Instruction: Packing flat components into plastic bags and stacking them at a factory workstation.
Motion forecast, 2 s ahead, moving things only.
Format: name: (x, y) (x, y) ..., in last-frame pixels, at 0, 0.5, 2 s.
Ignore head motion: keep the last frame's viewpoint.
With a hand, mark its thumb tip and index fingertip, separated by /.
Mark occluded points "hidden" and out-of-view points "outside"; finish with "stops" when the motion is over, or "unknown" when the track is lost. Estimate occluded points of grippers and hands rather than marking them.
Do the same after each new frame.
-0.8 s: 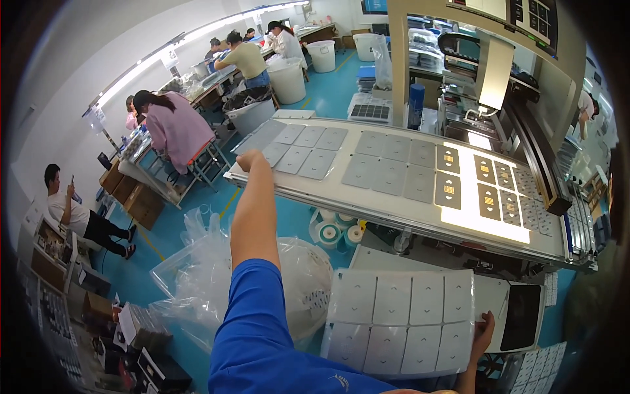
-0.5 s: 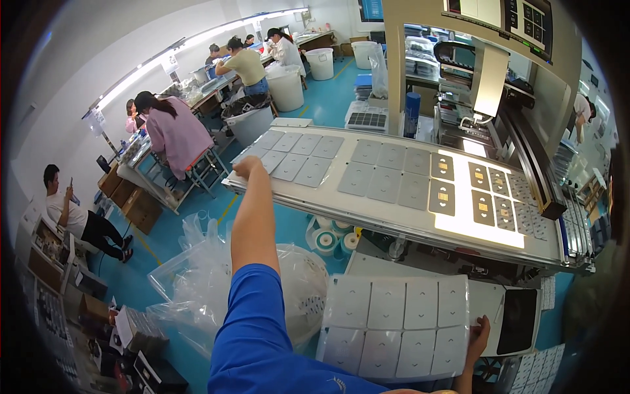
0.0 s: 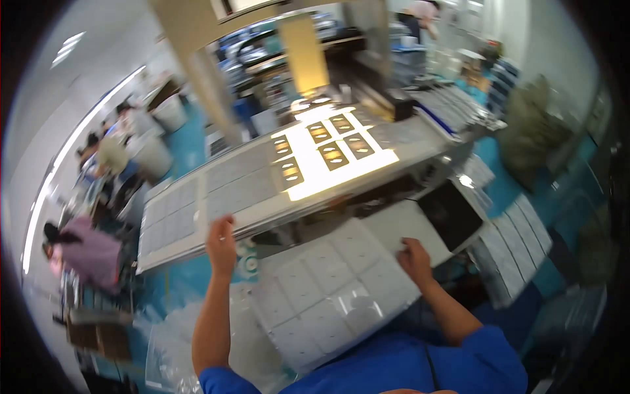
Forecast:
left hand: (231, 227)/(231, 218) (365, 233)/(359, 218) unknown
right hand: (405, 255)/(408, 242) (402, 256)/(403, 248) (367, 215)/(363, 214)

